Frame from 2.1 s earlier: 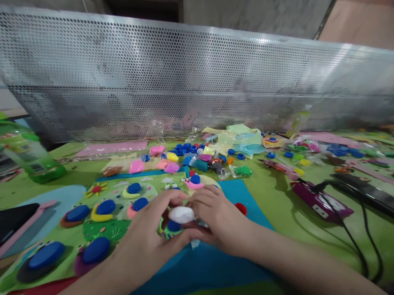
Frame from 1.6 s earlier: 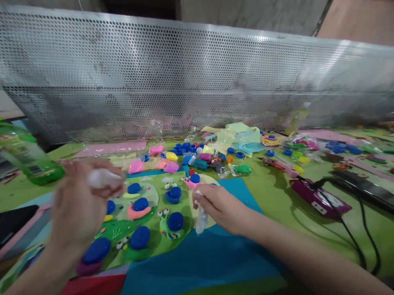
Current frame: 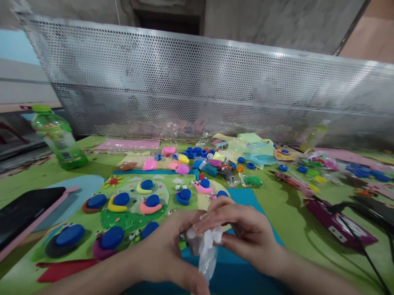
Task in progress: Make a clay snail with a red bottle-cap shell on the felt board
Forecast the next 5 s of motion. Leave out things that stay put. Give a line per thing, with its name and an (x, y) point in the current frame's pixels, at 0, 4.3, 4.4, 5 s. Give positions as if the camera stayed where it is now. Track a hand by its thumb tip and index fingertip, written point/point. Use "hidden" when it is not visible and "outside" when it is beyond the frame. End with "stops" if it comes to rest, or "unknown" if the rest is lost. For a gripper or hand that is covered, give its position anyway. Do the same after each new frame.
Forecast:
piece of white clay: hidden (205, 193) (204, 193) (198, 207)
clear plastic bag of white clay: (207, 248) (242, 163) (242, 162) (238, 170)
left hand: outside/(217, 237) (216, 197)/(212, 182) (219, 196)/(215, 182) (213, 185)/(209, 196)
right hand: (215, 242)/(200, 231) (237, 166)/(244, 159) (239, 164)/(245, 157) (252, 154)/(247, 146)

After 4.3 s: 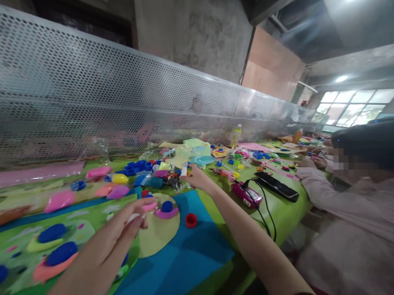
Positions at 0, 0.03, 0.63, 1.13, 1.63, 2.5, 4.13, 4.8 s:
piece of white clay: (134, 218) (134, 219) (122, 238) (104, 240) (107, 237) (113, 233) (134, 211) (139, 202)
clear plastic bag of white clay: (185, 170) (185, 169) (182, 179) stops
left hand: (145, 218)/(145, 202) (148, 216)/(149, 201) (140, 207)/(137, 220) (105, 206)/(133, 194) (80, 207)/(124, 190) (90, 197)/(110, 182) unknown
right hand: (178, 175)/(186, 166) (179, 174)/(186, 165) (183, 164)/(181, 156) (117, 182)/(122, 154) (70, 235)/(100, 186) (89, 202)/(104, 174) (147, 204)/(148, 181) (154, 195)/(156, 171)

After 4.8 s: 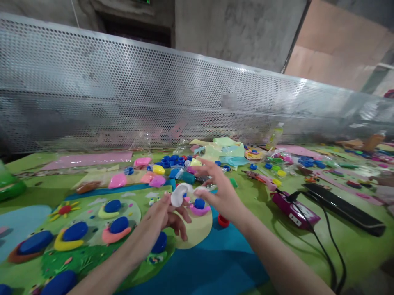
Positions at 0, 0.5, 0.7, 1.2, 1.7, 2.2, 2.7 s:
piece of white clay: (180, 194) (190, 226) (187, 195) (187, 235) (185, 216) (181, 214) (176, 212)
left hand: (177, 192)/(190, 213) (191, 225)/(175, 256) (167, 193)/(168, 234) (190, 217)/(174, 251) (185, 208)/(186, 232) (170, 197)/(182, 234) (193, 212)/(186, 222)
right hand: (194, 190)/(195, 165) (188, 229)/(194, 234) (204, 182)/(199, 182) (174, 254)/(187, 232) (185, 222)/(196, 219) (187, 221)/(190, 201) (204, 240)/(183, 197)

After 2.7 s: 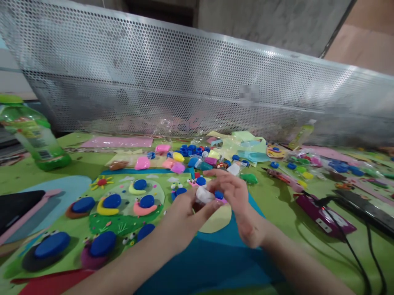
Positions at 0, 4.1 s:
piece of white clay: (205, 196) (218, 213)
left hand: (221, 199)/(211, 207) (223, 207)/(227, 220)
right hand: (242, 226)/(214, 182) (207, 228)/(197, 187)

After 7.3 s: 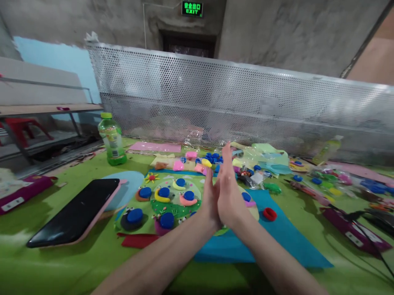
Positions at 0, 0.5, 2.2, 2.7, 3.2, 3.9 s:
piece of white clay: hidden hidden hidden hidden (235, 186) (243, 193)
small orange cartoon figurine: (246, 172) (246, 172) (246, 172) (246, 172) (247, 169) (253, 167)
right hand: (224, 175)/(232, 143) (228, 192)/(228, 156) (264, 193)/(253, 163) unknown

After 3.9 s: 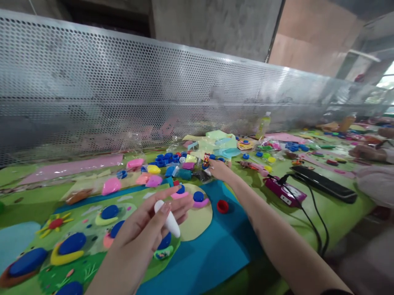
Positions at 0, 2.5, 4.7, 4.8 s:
piece of white clay: (167, 219) (186, 211) (177, 206) (178, 204)
left hand: (170, 196)/(175, 187) (194, 211)/(191, 190) (173, 200)/(191, 196) (179, 197)/(186, 189)
right hand: (208, 169)/(210, 164) (184, 175)/(191, 156) (173, 185)/(177, 166) (175, 184)/(181, 167)

